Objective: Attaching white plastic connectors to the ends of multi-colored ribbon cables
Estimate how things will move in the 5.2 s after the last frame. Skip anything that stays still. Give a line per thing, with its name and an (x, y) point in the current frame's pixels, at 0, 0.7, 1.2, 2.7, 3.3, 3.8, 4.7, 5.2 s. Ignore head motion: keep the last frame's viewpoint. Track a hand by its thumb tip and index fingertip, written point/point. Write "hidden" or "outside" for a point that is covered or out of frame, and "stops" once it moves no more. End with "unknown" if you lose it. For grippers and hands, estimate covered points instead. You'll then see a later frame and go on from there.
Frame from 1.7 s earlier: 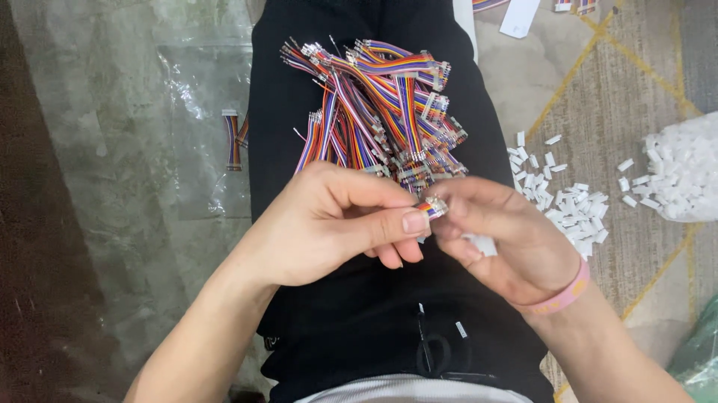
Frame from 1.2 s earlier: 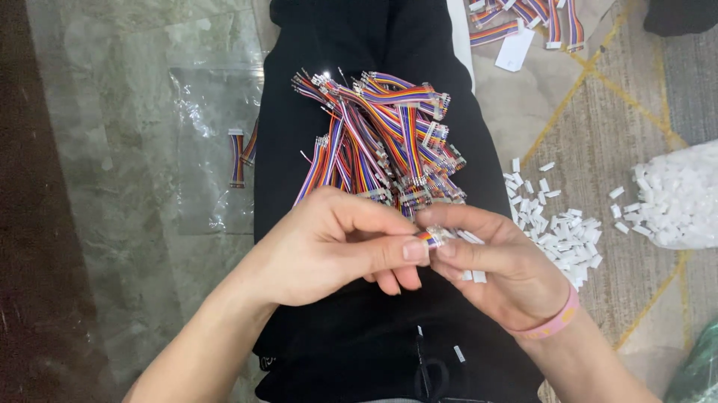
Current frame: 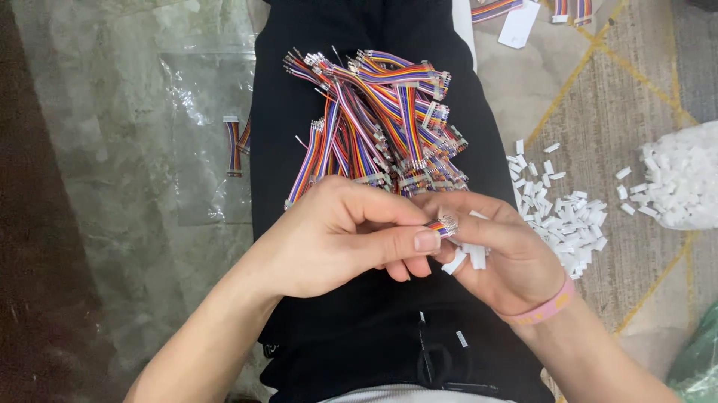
rainbow ribbon cable: (438, 227) (426, 234) (396, 242) (415, 227) stops
white plastic connector: hidden (449, 224) (447, 227) (436, 223) (436, 226) (432, 223) stops
handful of white plastic connectors: (471, 249) (490, 229) (494, 230) (486, 216) (487, 217) (484, 215) (485, 218) (487, 223)
left hand: (424, 240)/(436, 250) (417, 245)/(412, 262) (416, 239)/(405, 263) (412, 244)/(399, 255) (409, 243)/(399, 256) (412, 242)/(396, 255) (408, 241)/(396, 253) (407, 234)/(392, 253)
right hand: (452, 221)/(429, 212) (465, 238)/(440, 213) (464, 241)/(447, 214) (448, 233)/(439, 215) (450, 234)/(439, 218) (446, 232)/(435, 215) (443, 234)/(433, 220) (441, 241)/(432, 223)

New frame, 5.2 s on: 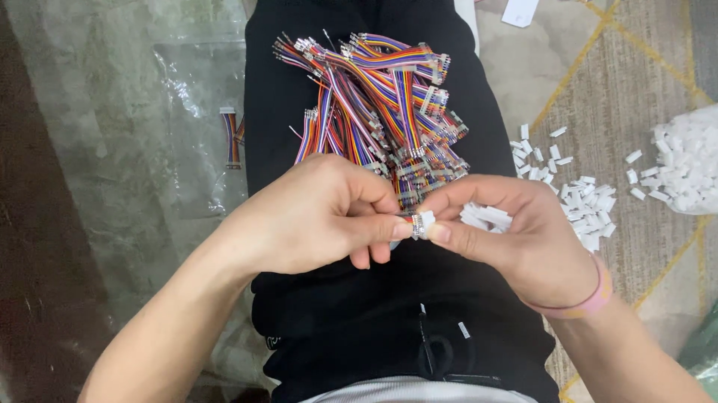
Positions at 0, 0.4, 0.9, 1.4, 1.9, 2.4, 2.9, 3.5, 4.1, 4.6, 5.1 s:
rainbow ribbon cable: (406, 224) (407, 205) (412, 202) (412, 203) (408, 198) (408, 188) (390, 176) (299, 147) (217, 120) stops
rainbow ribbon cable: hidden hidden hidden hidden hidden hidden hidden hidden (455, 111) (411, 187) (406, 177)
white plastic connector: (425, 224) (422, 205) (428, 201) (429, 200) (422, 202) (425, 191) (405, 175) (310, 131) (225, 92) stops
handful of white plastic connectors: (485, 218) (473, 209) (476, 205) (478, 204) (470, 210) (481, 198) (471, 185) (507, 163) (548, 157) (477, 202) (460, 213)
left hand: (401, 232)/(386, 251) (409, 219)/(395, 241) (395, 215)/(384, 244) (392, 213)/(377, 239) (391, 208)/(377, 232) (398, 192)/(383, 202) (368, 176)/(357, 188) (306, 66)/(310, 45) (416, 104)/(409, 104) (428, 148)/(422, 145) (420, 130)/(411, 134)
right hand: (437, 238)/(429, 219) (429, 219)/(422, 203) (432, 213)/(423, 190) (431, 214)/(424, 196) (420, 217)/(416, 197) (435, 203)/(432, 177) (431, 190)/(428, 163) (492, 122)/(463, 126) (497, 139)/(496, 98) (428, 211)/(426, 191) (416, 212)/(419, 200)

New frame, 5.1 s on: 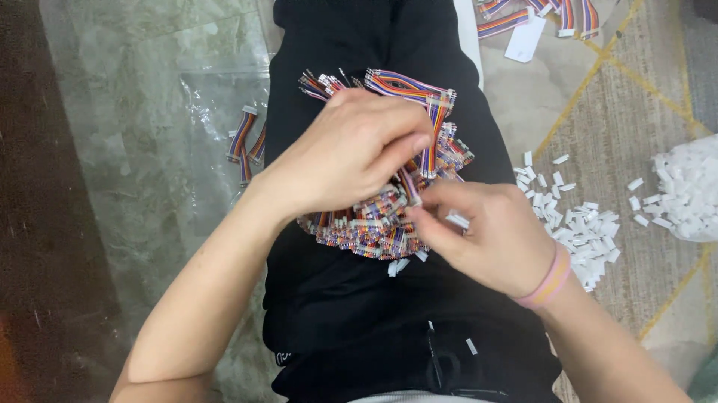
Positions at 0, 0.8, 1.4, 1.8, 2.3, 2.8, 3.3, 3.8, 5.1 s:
rainbow ribbon cable: (408, 186) (441, 173) (415, 189) (417, 203) (422, 245) (427, 187) (438, 231) (444, 251) (430, 234)
handful of white plastic connectors: (458, 221) (483, 246) (476, 244) (483, 239) (509, 196) (494, 233) (484, 245) (488, 241) (494, 225)
left hand: (421, 143)/(413, 147) (446, 211)/(440, 238) (406, 156)/(436, 150) (418, 188)/(446, 182) (448, 222)/(458, 236) (420, 205)/(437, 201) (426, 240)/(439, 250) (431, 261)/(440, 273) (419, 237)/(412, 259)
right hand: (418, 219)/(421, 209) (449, 222)/(439, 233) (427, 239)/(410, 232) (442, 245)/(424, 236) (460, 192)/(446, 191) (474, 202)/(450, 175) (451, 235)/(436, 218) (459, 251)/(441, 221) (464, 236)/(444, 217)

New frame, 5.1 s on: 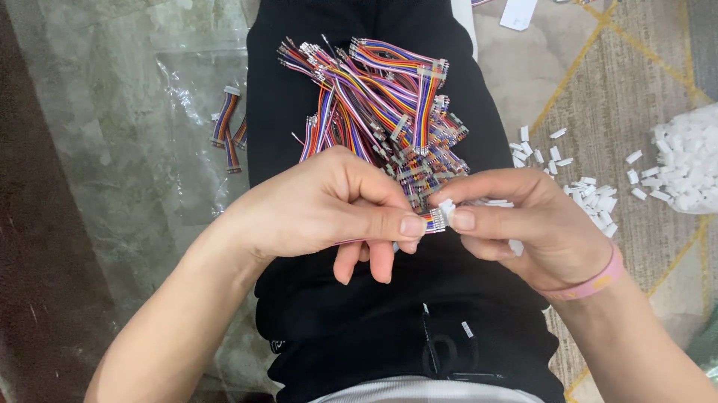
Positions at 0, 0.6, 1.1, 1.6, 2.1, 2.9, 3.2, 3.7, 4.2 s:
rainbow ribbon cable: (427, 223) (423, 217) (424, 219) (421, 218) (420, 213) (430, 216) (422, 206) (419, 204) (404, 184)
white plastic connector: (447, 210) (441, 211) (440, 216) (438, 215) (431, 212) (442, 206) (436, 203) (432, 204) (424, 185)
handful of white plastic connectors: (497, 209) (496, 206) (494, 207) (492, 208) (489, 210) (501, 204) (493, 207) (486, 208) (484, 187)
left hand: (415, 227)/(408, 250) (416, 227)/(404, 247) (413, 227)/(400, 250) (410, 228)/(402, 247) (410, 219)/(397, 240) (414, 218)/(408, 232) (407, 214)/(394, 244) (401, 209)/(389, 237) (393, 188)/(380, 200)
right hand: (464, 222)/(442, 202) (457, 220)/(437, 200) (458, 223)/(439, 206) (454, 224)/(442, 206) (440, 223)/(434, 207) (458, 217)/(448, 192) (445, 214)/(438, 199) (439, 215)/(433, 199) (442, 187)/(432, 172)

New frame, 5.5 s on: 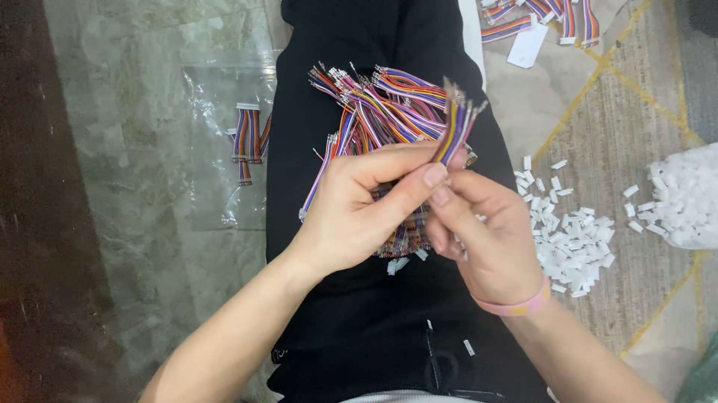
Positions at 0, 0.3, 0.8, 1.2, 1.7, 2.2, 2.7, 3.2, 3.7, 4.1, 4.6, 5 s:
rainbow ribbon cable: (451, 143) (436, 156) (407, 203) (410, 243) (418, 230) (436, 201) (411, 249) (434, 204) (423, 192) (436, 215) (440, 232) (439, 251)
white plastic connector: hidden hidden hidden hidden hidden hidden hidden hidden hidden (454, 192) (439, 210) (428, 226)
handful of white plastic connectors: (471, 229) (478, 220) (484, 233) (499, 215) (504, 203) (511, 207) (492, 234) (479, 239) (482, 204) (491, 223) (485, 226) (483, 220)
left hand: (434, 184)/(449, 162) (442, 198)/(463, 178) (419, 166)/(443, 158) (437, 225)/(440, 238) (440, 220)/(443, 228) (441, 213)/(438, 222) (433, 230)/(448, 231) (428, 220)/(438, 218) (417, 207)/(430, 202) (423, 226)/(440, 226) (426, 240)/(439, 244) (425, 258)/(429, 268)
right hand: (439, 198)/(426, 175) (439, 212)/(438, 224) (440, 232)/(427, 223) (457, 194)/(437, 190) (451, 199)/(442, 191) (460, 198)/(442, 184) (460, 197)/(432, 191) (450, 182)/(432, 187) (502, 175)/(454, 149) (474, 205)/(446, 180) (458, 218)/(448, 190) (448, 234)/(435, 215)

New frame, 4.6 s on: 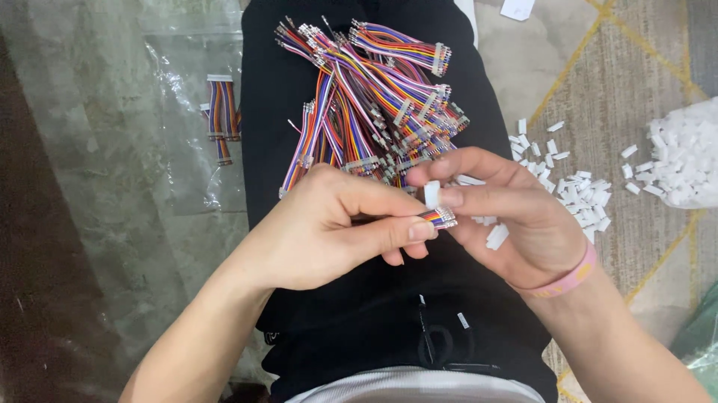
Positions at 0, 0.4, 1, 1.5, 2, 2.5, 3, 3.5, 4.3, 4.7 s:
rainbow ribbon cable: (433, 219) (433, 241) (420, 214) (418, 215) (413, 211) stops
white plastic connector: (432, 194) (421, 211) (441, 205) (438, 206) (435, 205) (434, 202) (434, 205) (426, 204) stops
handful of white plastic connectors: (485, 210) (482, 203) (481, 201) (476, 196) (476, 193) (476, 192) (477, 194) (482, 197) stops
left hand: (418, 230)/(432, 233) (417, 250)/(422, 259) (408, 229)/(411, 239) (403, 229)/(406, 239) (402, 227)/(401, 241) (403, 220)/(401, 234) (403, 221)/(398, 234) (399, 214)/(395, 233) stops
right hand: (454, 201)/(442, 171) (443, 220)/(428, 198) (459, 212)/(441, 200) (453, 213)/(436, 200) (455, 208)/(434, 193) (450, 207)/(435, 195) (453, 209)/(436, 194) (438, 210)/(431, 196) stops

